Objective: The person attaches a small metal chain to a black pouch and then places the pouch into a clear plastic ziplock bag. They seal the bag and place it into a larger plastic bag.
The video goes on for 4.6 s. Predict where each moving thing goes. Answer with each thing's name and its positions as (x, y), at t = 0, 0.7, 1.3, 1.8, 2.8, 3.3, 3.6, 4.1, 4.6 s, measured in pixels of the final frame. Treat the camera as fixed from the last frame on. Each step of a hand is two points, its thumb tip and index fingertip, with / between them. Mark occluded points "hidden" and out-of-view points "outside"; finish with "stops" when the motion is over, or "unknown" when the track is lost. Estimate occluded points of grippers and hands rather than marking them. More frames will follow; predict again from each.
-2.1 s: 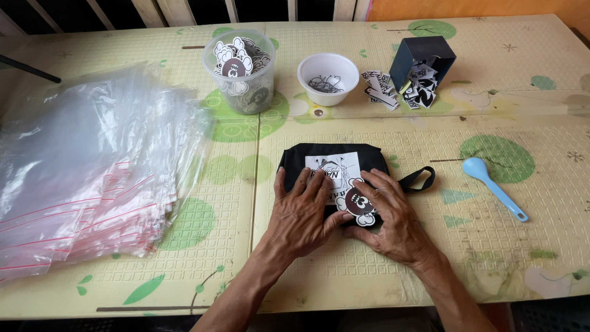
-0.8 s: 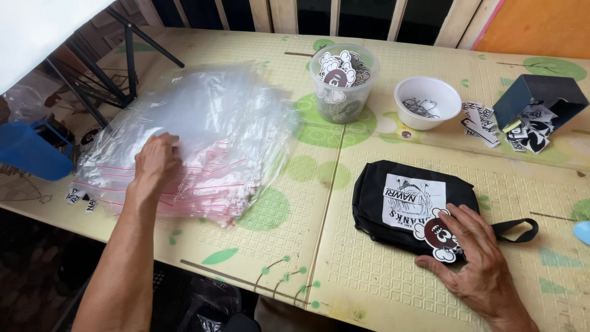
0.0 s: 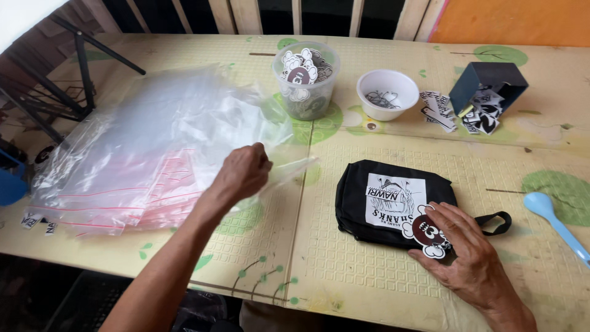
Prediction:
black pouch with white label and skull tag: (396, 204) (396, 204) (396, 204) (396, 204) (396, 204) (396, 204) (396, 204) (429, 214) (458, 227)
clear ziplock bag with red seal: (217, 152) (290, 177) (295, 187) (293, 213) (276, 211) (280, 205) (281, 200) (282, 197) (296, 195)
left hand: (263, 162)/(263, 167) (332, 200)/(322, 207) (254, 179)/(250, 185) (265, 229)/(262, 238) (348, 224)/(324, 220) (325, 200)/(324, 194) (326, 190)/(322, 183) (333, 200)/(349, 178) (366, 204)/(371, 173)
right hand: (411, 253)/(428, 210) (340, 214)/(345, 208) (361, 193)/(358, 216) (372, 158)/(367, 146) (337, 183)/(359, 173) (373, 172)/(394, 162) (461, 195)/(490, 192) (469, 210)/(472, 208) (506, 219)/(507, 209)

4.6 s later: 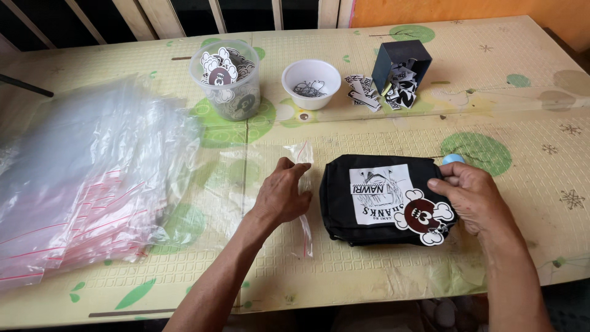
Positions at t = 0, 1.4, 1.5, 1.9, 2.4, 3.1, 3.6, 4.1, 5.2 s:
black pouch with white label and skull tag: (385, 200) (304, 203) (300, 204) (273, 204) (310, 198) (257, 191) (224, 187) (291, 178) (269, 189)
clear ziplock bag with red seal: (235, 199) (214, 201) (213, 201) (231, 203) (257, 199) (254, 198) (239, 201) (320, 193) (302, 198)
left hand: (305, 195)/(307, 163) (297, 208)/(299, 160) (297, 208)/(299, 161) (304, 209)/(298, 163) (344, 203)/(336, 160) (318, 210)/(330, 157) (316, 226)/(286, 163) (228, 197)/(211, 188) (299, 218)/(286, 181)
right hand: (429, 184)/(430, 174) (344, 182)/(347, 177) (340, 184)/(343, 178) (316, 191)/(323, 186) (350, 184)/(361, 179) (326, 185)/(326, 181) (294, 178)/(286, 173) (386, 149)/(364, 156) (389, 166)/(390, 159)

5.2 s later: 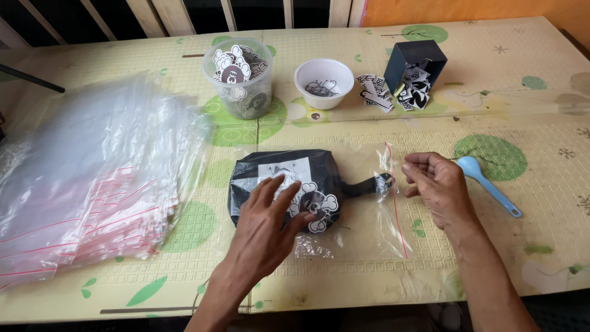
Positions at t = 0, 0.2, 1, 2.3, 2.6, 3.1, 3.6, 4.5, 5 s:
clear ziplock bag with red seal: (315, 199) (315, 198) (308, 200) (305, 197) (304, 198) (307, 200) (303, 199) (311, 200) (310, 200)
left hand: (312, 219)/(299, 182) (331, 213)/(320, 180) (321, 220)/(308, 179) (319, 221)/(307, 182) (321, 222)/(310, 184) (329, 224)/(328, 188) (328, 225)/(327, 188) (332, 226)/(332, 189) (356, 152)/(356, 139)
right hand: (403, 168)/(404, 160) (389, 168)/(380, 175) (353, 180)/(361, 167) (333, 167)/(325, 170) (331, 153)/(317, 179) (346, 171)/(337, 170) (327, 177)/(319, 175) (355, 184)/(356, 174) (394, 156)/(405, 147)

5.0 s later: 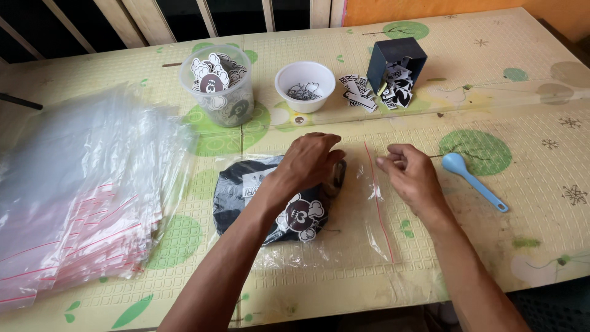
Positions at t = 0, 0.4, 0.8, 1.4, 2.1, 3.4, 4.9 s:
left hand: (340, 156)/(340, 143) (362, 144)/(356, 141) (360, 141)/(353, 142) (360, 142)/(355, 143) (364, 140)/(362, 140) (365, 139)/(360, 143) (368, 142)/(361, 126)
right hand: (378, 158)/(389, 148) (359, 148)/(365, 138) (363, 139)/(363, 141) (363, 142)/(362, 144) (365, 140)/(363, 144) (363, 144)/(361, 146) (365, 146)/(364, 150)

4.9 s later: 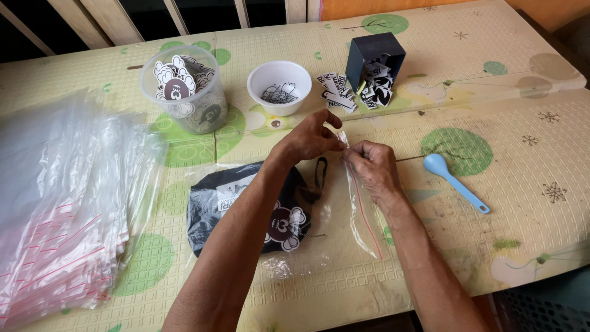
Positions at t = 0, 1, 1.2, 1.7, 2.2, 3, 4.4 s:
right hand: (343, 152)/(342, 156) (343, 153)/(343, 155) (343, 153)/(342, 155) (346, 156)/(346, 162) (348, 175)/(348, 180) (345, 177)/(351, 181) (342, 195)/(346, 201)

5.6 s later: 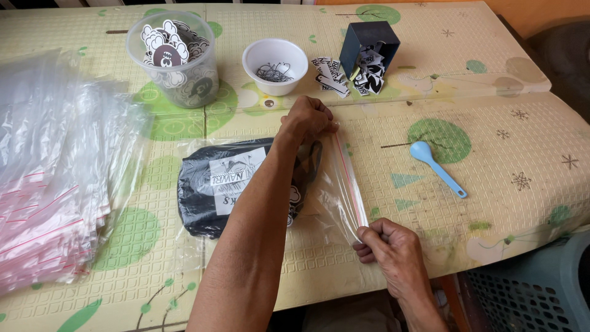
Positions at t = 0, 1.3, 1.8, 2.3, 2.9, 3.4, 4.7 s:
left hand: (333, 129)/(328, 121) (340, 126)/(338, 116) (344, 126)/(341, 110) (342, 134)/(342, 116) (342, 132)/(341, 114) stops
right hand: (361, 231)/(357, 240) (349, 152)/(358, 149) (339, 146)/(339, 149) (341, 149)/(340, 155) (342, 156)/(341, 159) (345, 159)/(344, 162) (348, 170)/(349, 174)

